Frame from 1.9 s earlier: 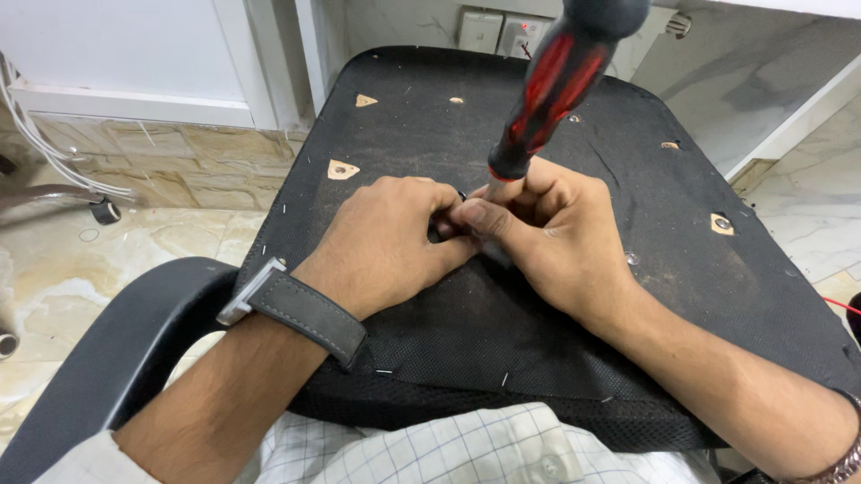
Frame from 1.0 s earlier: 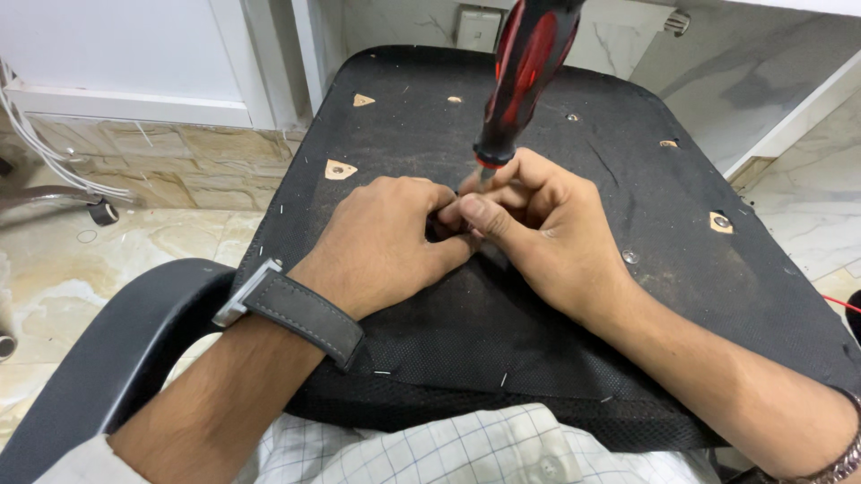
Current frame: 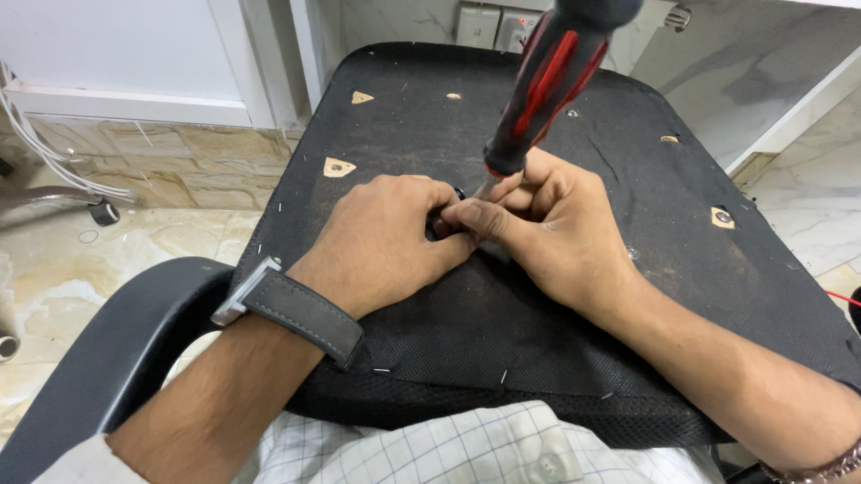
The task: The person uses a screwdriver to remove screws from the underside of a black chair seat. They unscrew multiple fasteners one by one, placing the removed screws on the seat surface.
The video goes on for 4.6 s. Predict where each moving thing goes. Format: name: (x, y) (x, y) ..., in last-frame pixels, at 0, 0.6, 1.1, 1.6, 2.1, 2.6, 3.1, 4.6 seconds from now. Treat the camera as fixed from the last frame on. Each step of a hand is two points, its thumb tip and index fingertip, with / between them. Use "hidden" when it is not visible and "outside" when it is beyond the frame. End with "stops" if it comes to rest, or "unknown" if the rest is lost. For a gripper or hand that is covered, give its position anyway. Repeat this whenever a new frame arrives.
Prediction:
red and black screwdriver: (530, 114) (515, 106) (515, 113) (520, 134) (541, 116) (524, 117) (517, 106) (530, 109)
right hand: (472, 208)/(478, 193) (475, 207)/(477, 195) (467, 210)/(462, 209) (465, 223)/(467, 211) (470, 203)/(466, 199) (474, 208)/(467, 201) (478, 200)/(464, 208) (477, 198)/(463, 196)

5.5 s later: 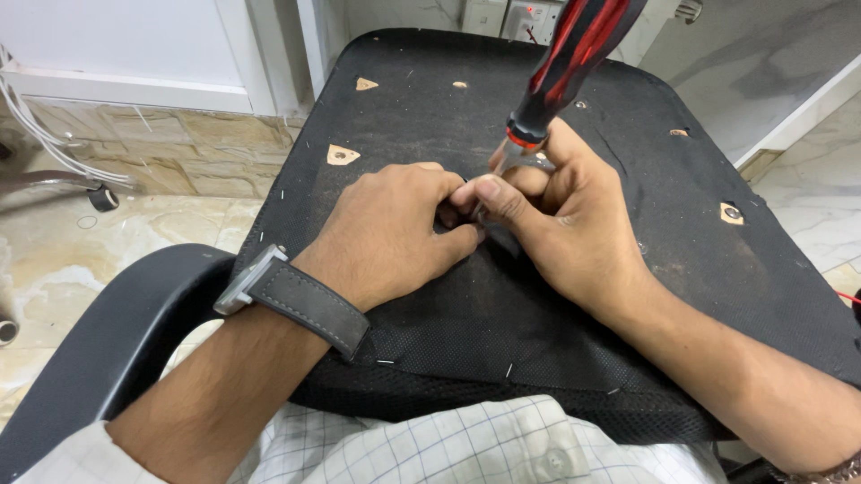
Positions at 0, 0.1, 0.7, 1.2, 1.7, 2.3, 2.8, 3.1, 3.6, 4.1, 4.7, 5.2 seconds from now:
red and black screwdriver: (548, 94) (557, 93) (583, 108) (555, 95) (566, 102) (527, 108) (518, 102) (538, 107) (504, 108) (507, 108) (524, 102) (518, 101)
right hand: (488, 184)/(496, 158) (487, 184)/(499, 156) (492, 184)/(498, 170) (500, 168)/(509, 152) (500, 171)/(507, 157) (478, 199)/(492, 194) (477, 194)/(486, 185) (478, 202)/(472, 191) (470, 205)/(472, 195) (474, 203)/(485, 200) (474, 199)/(471, 191) (476, 197)/(468, 192)

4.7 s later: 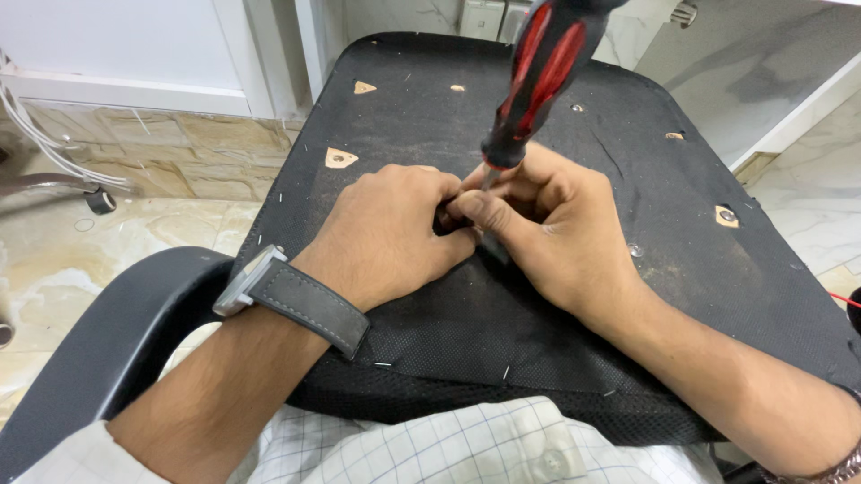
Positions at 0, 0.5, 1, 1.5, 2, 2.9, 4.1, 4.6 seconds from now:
red and black screwdriver: (523, 105) (517, 103) (511, 112) (528, 112) (533, 102) (529, 100) (534, 105) (505, 103)
right hand: (473, 201)/(470, 192) (475, 198)/(467, 194) (475, 210)/(461, 199) (467, 207)/(480, 187) (476, 195)/(476, 189) (480, 193)/(486, 196) (494, 189)/(478, 193) (482, 193)/(474, 188)

